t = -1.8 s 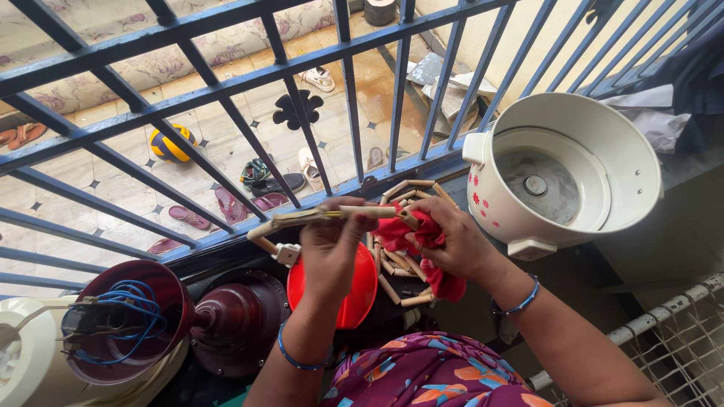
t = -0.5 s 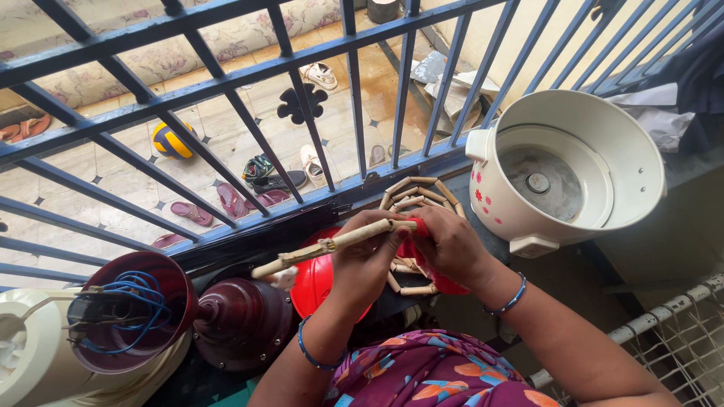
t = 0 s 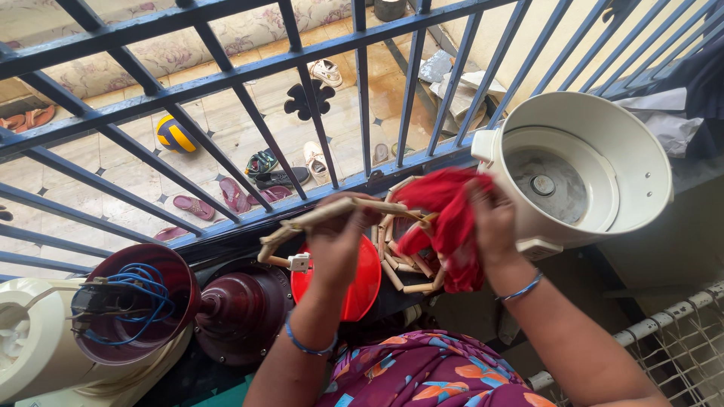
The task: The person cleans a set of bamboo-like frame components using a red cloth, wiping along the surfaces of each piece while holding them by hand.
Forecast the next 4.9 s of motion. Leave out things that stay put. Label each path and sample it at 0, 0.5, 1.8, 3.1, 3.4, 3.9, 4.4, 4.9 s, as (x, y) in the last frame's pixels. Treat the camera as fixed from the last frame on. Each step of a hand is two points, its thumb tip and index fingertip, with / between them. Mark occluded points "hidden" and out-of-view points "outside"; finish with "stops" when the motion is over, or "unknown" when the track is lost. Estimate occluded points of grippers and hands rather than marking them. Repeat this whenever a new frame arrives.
red cloth: (450, 220) (496, 191) (408, 254) (349, 267) (357, 315) (363, 314) (390, 313) (364, 320)
cord strung with bamboo-like tubes: (387, 208) (368, 207) (310, 218) (314, 258) (334, 263) (339, 272) (322, 242) (336, 256)
left hand: (368, 209)/(367, 202) (344, 207)/(342, 199) (267, 219)/(271, 207) (335, 266)/(340, 260) (330, 269)/(336, 254) (334, 277)/(344, 259) (272, 243)/(280, 225) (344, 269)/(351, 249)
right hand: (470, 186)/(463, 181) (440, 252)/(431, 213) (396, 282)/(401, 252) (357, 301)/(360, 269) (360, 293)/(374, 273) (355, 300)/(365, 279) (382, 314)/(388, 284) (361, 300)/(367, 276)

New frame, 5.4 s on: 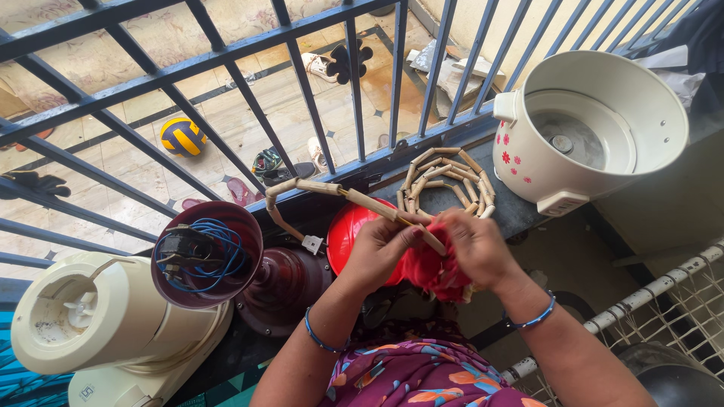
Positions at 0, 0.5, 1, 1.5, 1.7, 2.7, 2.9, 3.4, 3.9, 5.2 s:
red cloth: (434, 262) (416, 227) (456, 237) (408, 269) (414, 239) (448, 247) (441, 241) (434, 266) (456, 243) (417, 253)
cord strung with bamboo-like tubes: (402, 218) (389, 209) (385, 204) (391, 220) (387, 209) (375, 197) (386, 197) (403, 213) (394, 213) (389, 206)
left hand: (416, 229)/(426, 220) (406, 217)/(409, 209) (354, 195)/(364, 188) (383, 215)/(395, 209) (358, 201)/(369, 194) (326, 190)/(336, 181) (335, 186)/(345, 176) (421, 230)/(423, 216) (382, 204)/(389, 197) (371, 199)/(376, 186)
right hand: (452, 217)/(438, 224) (416, 242)/(419, 201) (469, 201)/(456, 197) (404, 241)/(411, 229) (423, 226)/(427, 204) (444, 254)/(437, 242) (425, 242)/(425, 215) (419, 243)/(419, 229) (461, 218)/(464, 186) (415, 246)/(412, 218)

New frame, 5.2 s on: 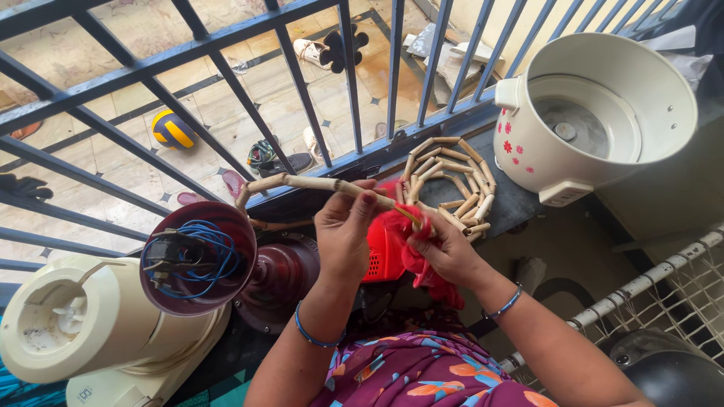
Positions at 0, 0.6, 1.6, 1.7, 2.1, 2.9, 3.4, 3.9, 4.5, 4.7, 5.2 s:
red cloth: (416, 249) (431, 264) (396, 222) (399, 222) (486, 242) (453, 278) (453, 280) (442, 260) (460, 243) (513, 181) (452, 226)
cord strung with bamboo-like tubes: (387, 202) (394, 209) (375, 208) (374, 204) (399, 215) (400, 220) (400, 216) (406, 224) (399, 217) stops
left hand: (367, 196)/(372, 182) (409, 228)/(412, 217) (398, 219)/(395, 211) (394, 216)/(393, 208) (384, 209)/(384, 208) (371, 208)/(375, 206) (417, 241)/(415, 219) (411, 233)/(413, 219) (389, 221)/(388, 209) (384, 215)/(391, 210) (381, 214)/(383, 220)
right hand: (414, 242)/(410, 213) (417, 227)/(413, 225) (406, 246)/(410, 211) (414, 245)/(415, 211) (520, 205)/(510, 197) (429, 243)/(432, 208) (424, 238)/(433, 227) (438, 230)/(435, 223) (452, 213)/(459, 189) (523, 153)/(525, 141) (462, 218)/(447, 196)

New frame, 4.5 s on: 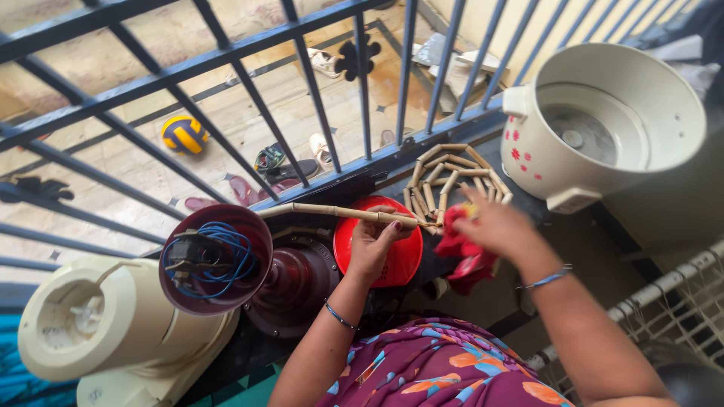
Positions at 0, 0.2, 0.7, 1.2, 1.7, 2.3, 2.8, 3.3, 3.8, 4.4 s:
red cloth: (466, 246) (520, 186) (458, 230) (458, 220) (466, 184) (475, 189) (534, 154) (481, 214) (464, 223) (456, 239)
left hand: (395, 224)/(395, 213) (390, 218)/(397, 213) (388, 217)/(390, 223) (388, 216)/(395, 227) (382, 218)/(392, 221) (386, 214)/(388, 216) (382, 216)/(384, 212) (380, 217)/(386, 212) (379, 217)/(386, 213) (391, 228)/(390, 211)
right hand: (459, 216)/(466, 192) (529, 158)/(532, 146) (468, 221)/(454, 199) (473, 232)/(454, 226) (469, 228)/(463, 211) (474, 223)/(460, 203) (532, 177)/(543, 142) (500, 200)/(496, 178) (483, 205)/(478, 198) (436, 220)/(439, 209)

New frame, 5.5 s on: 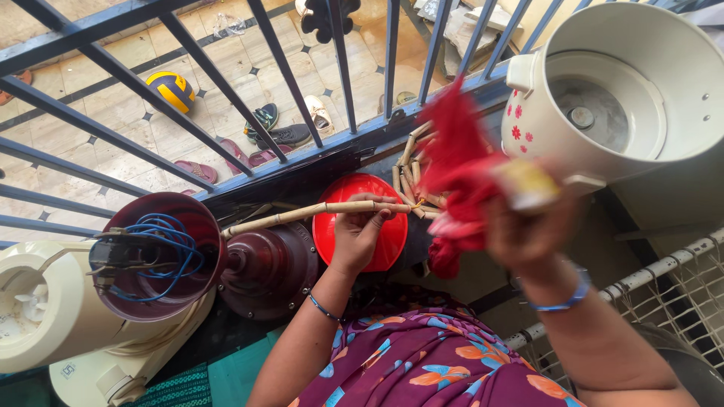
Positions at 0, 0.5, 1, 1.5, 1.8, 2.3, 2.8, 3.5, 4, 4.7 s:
red cloth: (464, 181) (466, 214) (455, 218) (456, 223) (458, 228) (448, 240) (442, 256) (394, 200) (421, 236) (434, 221)
cord strung with bamboo-like tubes: (398, 208) (400, 209) (398, 217) (398, 221) (399, 220) (391, 217) (385, 217) (359, 209) (388, 208) (383, 207)
left hand: (384, 213)/(380, 200) (382, 214)/(377, 202) (383, 215)/(381, 219) (380, 217)/(384, 225) (378, 220)/(384, 225) (375, 216)/(382, 220) (392, 221)/(394, 209) (380, 218)/(379, 208) (368, 214)/(370, 204) (361, 213)/(366, 204)
right hand: (480, 195)/(500, 166) (480, 181)/(482, 143) (468, 195)/(469, 174) (468, 199)/(471, 189) (456, 201)/(445, 170) (418, 216)/(410, 200) (409, 222)/(404, 197) (397, 239)/(380, 194) (421, 198)/(424, 174) (446, 221)/(430, 200)

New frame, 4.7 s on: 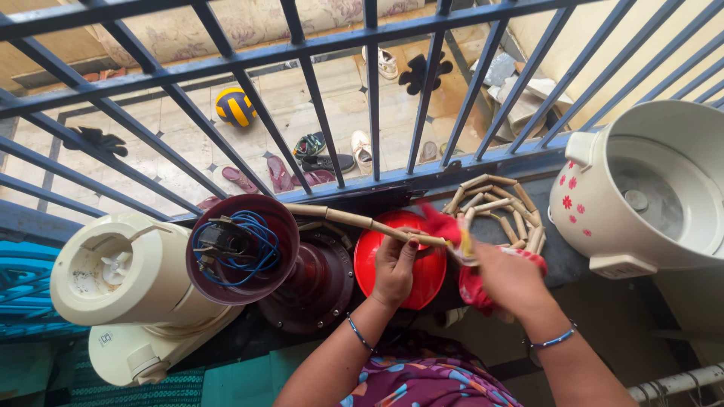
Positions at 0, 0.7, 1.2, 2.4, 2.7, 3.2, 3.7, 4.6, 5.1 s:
red cloth: (475, 262) (495, 276) (503, 276) (535, 232) (548, 222) (573, 183) (542, 194) (456, 237) (522, 243)
cord strung with bamboo-like tubes: (432, 240) (427, 245) (438, 240) (443, 235) (452, 237) (450, 235) (443, 239) (417, 240) (448, 234)
left hand: (410, 241)/(416, 233) (399, 237)/(409, 231) (432, 243)/(429, 231) (428, 244)/(424, 234) (435, 246)/(430, 236) (432, 240)/(425, 247) (426, 240)/(420, 249) (430, 238)/(418, 231) (427, 244)/(414, 236)
right hand: (489, 265)/(474, 241) (485, 240)/(477, 216) (476, 234)/(468, 222) (542, 189)/(542, 158) (513, 244)/(501, 211) (587, 184)/(599, 154) (568, 163)/(558, 131) (470, 236)/(450, 206) (529, 205)/(536, 163)

